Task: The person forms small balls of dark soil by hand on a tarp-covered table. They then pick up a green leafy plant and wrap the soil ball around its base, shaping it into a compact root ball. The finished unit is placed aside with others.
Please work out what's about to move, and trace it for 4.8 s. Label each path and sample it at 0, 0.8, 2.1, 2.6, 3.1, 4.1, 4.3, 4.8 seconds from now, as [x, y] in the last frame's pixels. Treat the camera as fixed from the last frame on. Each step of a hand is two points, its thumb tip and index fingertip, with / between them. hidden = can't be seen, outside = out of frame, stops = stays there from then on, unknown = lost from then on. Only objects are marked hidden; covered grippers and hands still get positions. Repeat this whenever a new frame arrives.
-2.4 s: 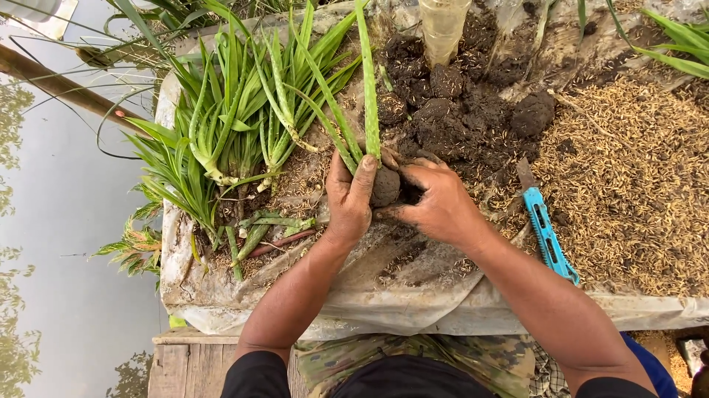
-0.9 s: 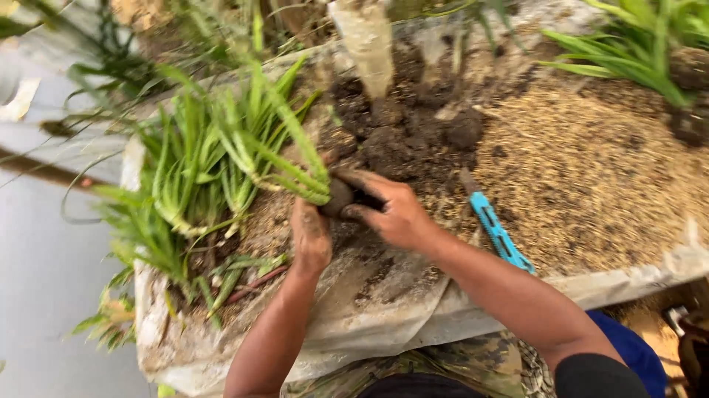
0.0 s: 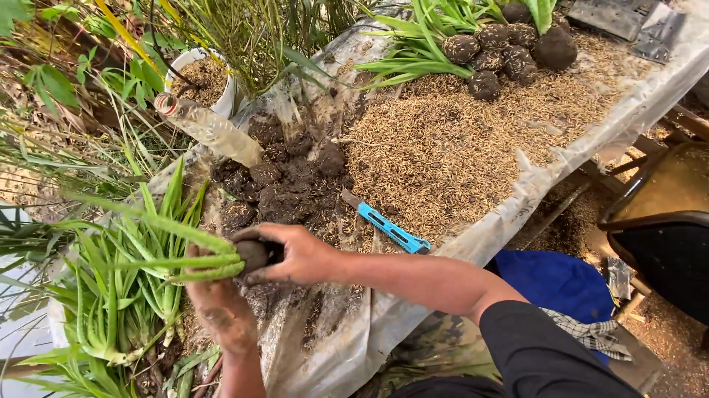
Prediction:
aloe plant with soil root ball: [211, 254] [567, 88] hidden hidden hidden hidden hidden hidden
left hand: [203, 308]/[193, 252] [273, 341]/[257, 329] [278, 333]/[271, 329] [285, 325]/[279, 323] [290, 322]/[283, 318] [269, 327]/[262, 323] [197, 309]/[190, 307] [179, 281]/[171, 286]
right hand: [253, 284]/[231, 240] [541, 130]/[551, 102] [514, 45]/[533, 23] unknown

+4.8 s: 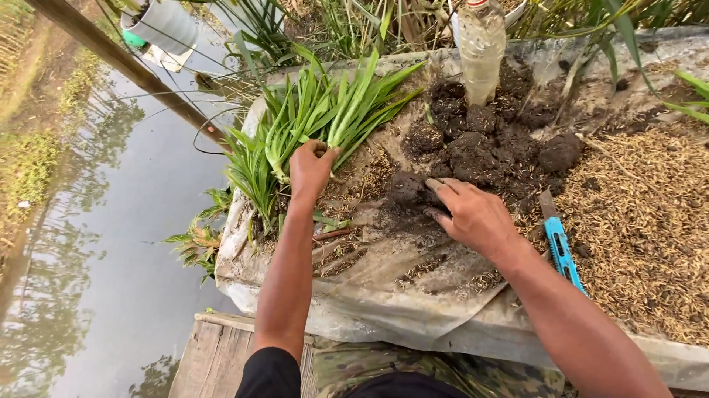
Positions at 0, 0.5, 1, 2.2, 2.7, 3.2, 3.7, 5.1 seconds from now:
bare-rooted aloe plant: [341, 119] [267, 134] [243, 144] [304, 150] [344, 125] [366, 128] [352, 135] [335, 130]
left hand: [340, 152]/[329, 150] [262, 162]/[268, 158] [247, 183]/[250, 180] [324, 193]/[314, 168] [359, 165]/[347, 137] [370, 164]/[364, 151] [359, 160]/[356, 160] [350, 150]/[346, 153]
right hand: [440, 222]/[431, 187] [437, 220]/[434, 190] [437, 219]/[432, 187] [440, 217]/[432, 183] [434, 222]/[432, 179] [445, 219]/[455, 190] [436, 218]/[445, 175] [491, 225]/[502, 182]

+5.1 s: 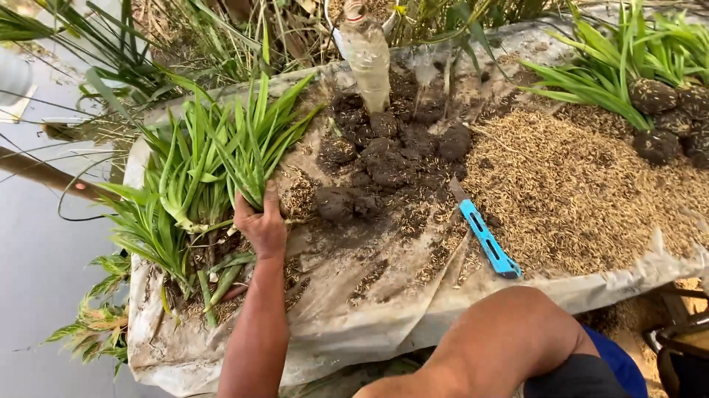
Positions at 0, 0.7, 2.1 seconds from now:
right hand: [425, 223]/[425, 182] [367, 221]/[358, 193] [369, 175]/[358, 156]

